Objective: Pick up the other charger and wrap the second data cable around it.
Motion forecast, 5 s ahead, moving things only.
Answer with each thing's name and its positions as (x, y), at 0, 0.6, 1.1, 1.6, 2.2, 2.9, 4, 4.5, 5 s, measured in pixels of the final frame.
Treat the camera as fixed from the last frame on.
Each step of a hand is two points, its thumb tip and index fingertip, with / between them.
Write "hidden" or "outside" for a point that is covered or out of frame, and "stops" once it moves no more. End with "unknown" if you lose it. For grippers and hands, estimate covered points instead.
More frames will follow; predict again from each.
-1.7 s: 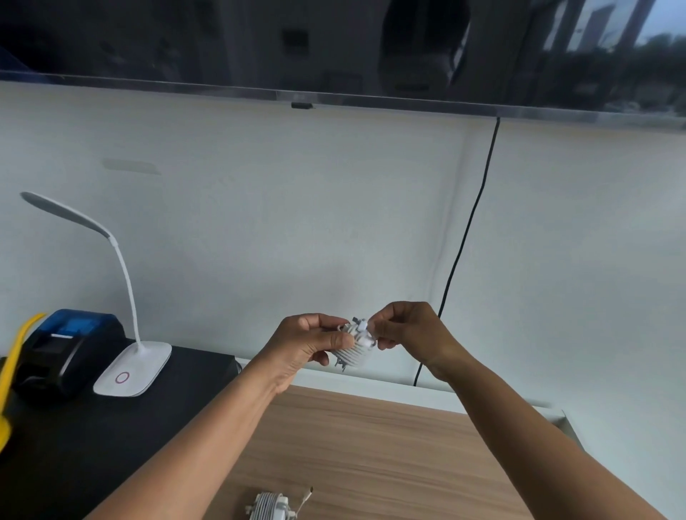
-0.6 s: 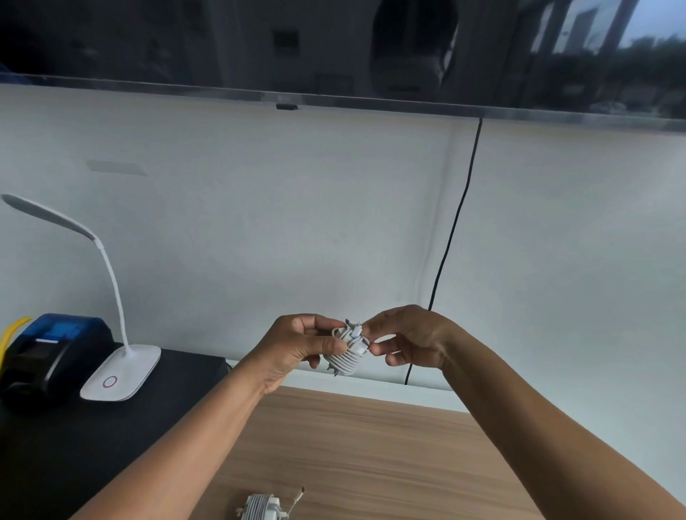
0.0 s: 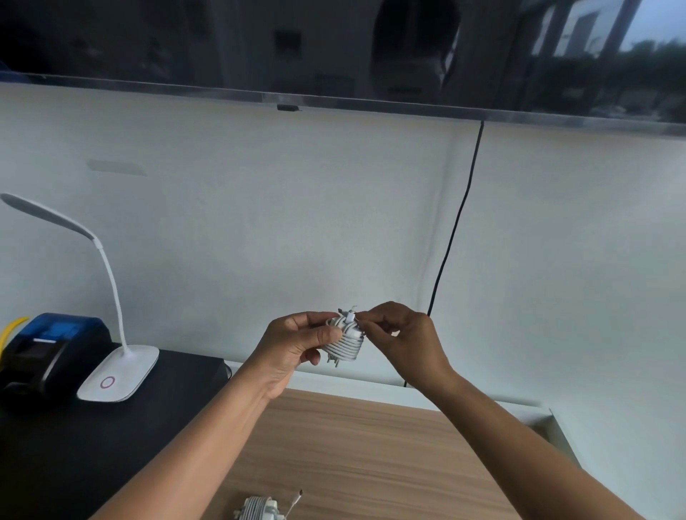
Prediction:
white charger wrapped with cable: (344, 337) (349, 339) (346, 327) (346, 333) (348, 349) (358, 362) (343, 431) (331, 516) outside
left hand: (341, 335)/(343, 323) (345, 338)/(346, 323) (342, 324)/(345, 311) (342, 332)/(345, 318) (353, 345)/(346, 324) (362, 353)/(356, 339) (344, 449)/(342, 418) outside/(322, 500) outside/(309, 501)
right hand: (363, 323)/(356, 321) (366, 314)/(362, 304) (368, 312)/(365, 320) (365, 314)/(361, 322) (356, 318)/(354, 326) (386, 307)/(377, 315) (357, 418)/(350, 428) (348, 502)/(344, 502) outside

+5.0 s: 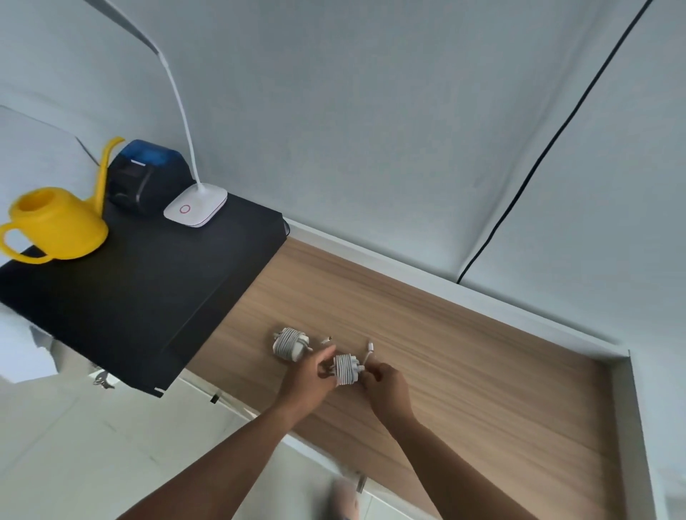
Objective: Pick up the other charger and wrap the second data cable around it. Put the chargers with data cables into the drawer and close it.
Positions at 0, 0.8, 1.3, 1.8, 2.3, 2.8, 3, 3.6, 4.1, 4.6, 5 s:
white charger wrapped with cable: (345, 369) (346, 365) (346, 365) (346, 365) (346, 365) (346, 365) (346, 365) (344, 367) (343, 369) (282, 465) (278, 485)
white charger wrapped with cable: (290, 344) (290, 344) (290, 344) (290, 344) (290, 344) (290, 344) (290, 344) (296, 347) (294, 350) (233, 441) (243, 448)
white drawer with wooden front: hidden (251, 438) (251, 438) (263, 421) (234, 471) (206, 514) stops
left hand: (338, 380)/(336, 345) (303, 416)/(308, 374) (261, 421)/(277, 427) (268, 417)/(304, 432) (240, 471)/(280, 483) outside outside (290, 375)/(299, 329) (290, 368)/(301, 338) (235, 466)/(239, 427) (243, 468)/(244, 434)
right hand: (365, 376)/(359, 378) (359, 420)/(373, 388) (361, 419)/(374, 390) (363, 420)/(373, 392) (365, 419)/(374, 392) (363, 419)/(372, 392) (364, 427)/(371, 393) (324, 381)/(361, 352) (330, 384)/(349, 356) (273, 492)/(288, 446) (269, 505)/(287, 461)

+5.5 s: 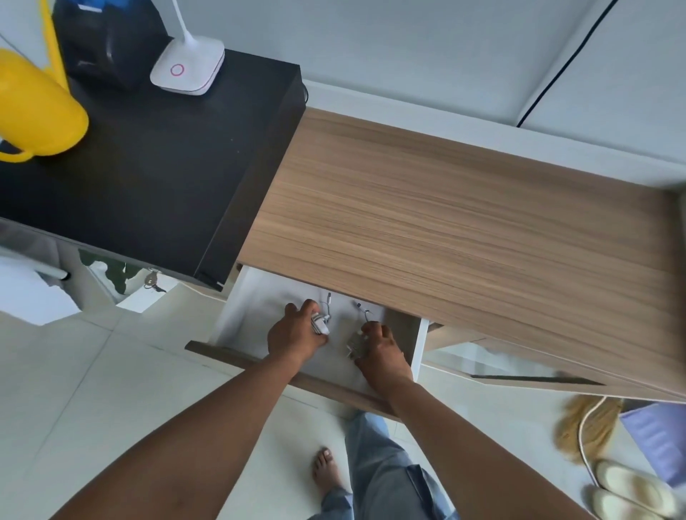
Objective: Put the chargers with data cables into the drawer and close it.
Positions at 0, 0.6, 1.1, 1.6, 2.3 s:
white charger wrapped with cable: (358, 345) (357, 354) (354, 362) (354, 362) hidden
white charger wrapped with cable: (319, 324) (310, 341) (306, 354) (306, 354) hidden
white drawer with wooden front: (301, 382) (301, 382) (299, 393) (314, 348) (342, 306)
left hand: (328, 336)/(317, 313) (300, 347)/(296, 321) (292, 392)/(290, 381) (308, 342)/(303, 323) (325, 292)/(326, 249)
right hand: (357, 356)/(364, 326) (364, 367)/(370, 341) (358, 418)/(359, 402) (372, 369)/(375, 348) (402, 324)/(398, 279)

